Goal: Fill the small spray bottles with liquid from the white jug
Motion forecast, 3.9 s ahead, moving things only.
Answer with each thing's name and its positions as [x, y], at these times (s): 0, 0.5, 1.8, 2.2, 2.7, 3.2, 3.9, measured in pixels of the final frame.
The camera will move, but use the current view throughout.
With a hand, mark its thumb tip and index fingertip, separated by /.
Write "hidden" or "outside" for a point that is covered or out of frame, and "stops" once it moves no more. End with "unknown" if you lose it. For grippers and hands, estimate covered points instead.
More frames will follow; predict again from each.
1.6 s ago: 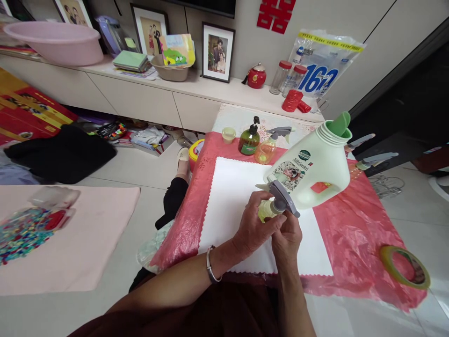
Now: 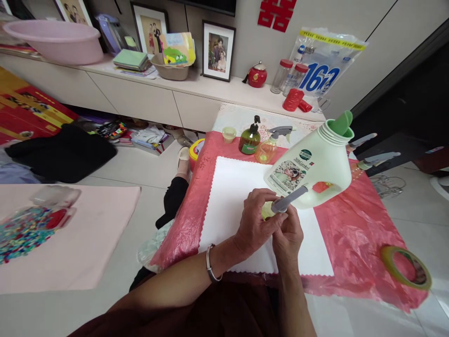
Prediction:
clear yellow spray bottle: [269, 211] [269, 210] [267, 217] [317, 221] [380, 215] [363, 198] [355, 196]
grey spray trigger head: [287, 200] [288, 201] [297, 205] [392, 211] outside [412, 186] [403, 182]
left hand: [284, 212]/[281, 200] [283, 214]/[277, 200] [256, 210]/[258, 206] [249, 208]/[254, 205] [253, 216]/[256, 208] stops
right hand: [273, 215]/[279, 200] [272, 215]/[279, 201] [260, 224]/[282, 205] [312, 232]/[335, 210] [371, 213]/[389, 207] [355, 197]/[370, 191] [347, 195]/[360, 188]

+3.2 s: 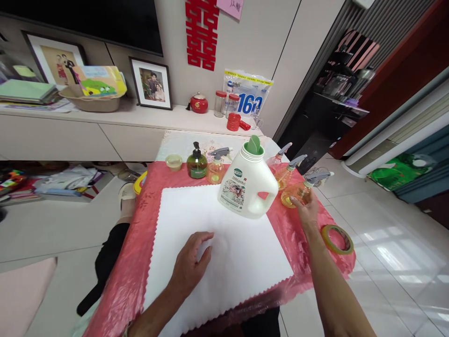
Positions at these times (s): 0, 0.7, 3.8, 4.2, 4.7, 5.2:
clear yellow spray bottle: [215, 171] [215, 171] [190, 224] [188, 224] [198, 229] [199, 231]
grey spray trigger head: [220, 153] [220, 153] [196, 199] [193, 203] [201, 208] [202, 213]
left hand: [209, 246]/[213, 236] [209, 245]/[213, 237] [194, 212]/[189, 206] [196, 218]/[188, 211] [211, 234]/[194, 219] [212, 238]/[195, 216]
right hand: [291, 196]/[300, 187] [286, 195]/[295, 185] [270, 231]/[274, 224] [269, 231]/[271, 223] [269, 230]/[272, 223] [273, 231]/[276, 224]

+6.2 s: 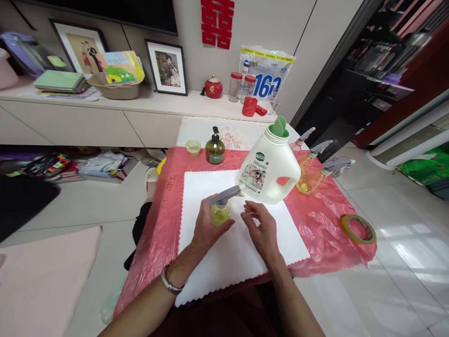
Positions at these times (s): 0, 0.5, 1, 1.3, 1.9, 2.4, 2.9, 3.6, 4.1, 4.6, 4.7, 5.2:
grey spray trigger head: [225, 196] [223, 195] [224, 196] [224, 196] [222, 195] [217, 195] [220, 199] [221, 202] [238, 190] [263, 200] [256, 210] [241, 221]
right hand: [243, 213]/[243, 203] [219, 208]/[225, 197] [219, 203]/[225, 199] [219, 203]/[226, 201] [221, 207]/[221, 196] [224, 206]/[232, 184] [221, 205]/[238, 179] [223, 206]/[236, 180] [238, 194]/[248, 170] [269, 206]/[271, 185] [265, 212]/[263, 196] [260, 213]/[257, 205]

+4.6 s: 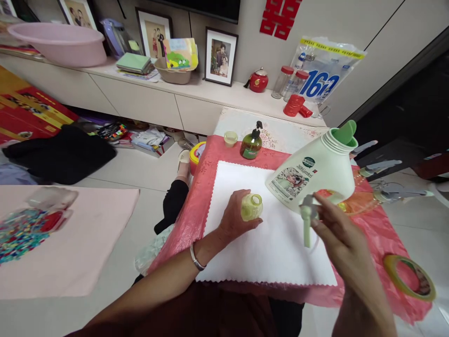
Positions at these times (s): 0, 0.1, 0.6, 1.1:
grey spray trigger head: [309, 211] [291, 218] [270, 223] [270, 223]
right hand: [310, 218]/[314, 195] [299, 222]/[297, 204] [292, 221]/[289, 212] [322, 199]/[328, 193]

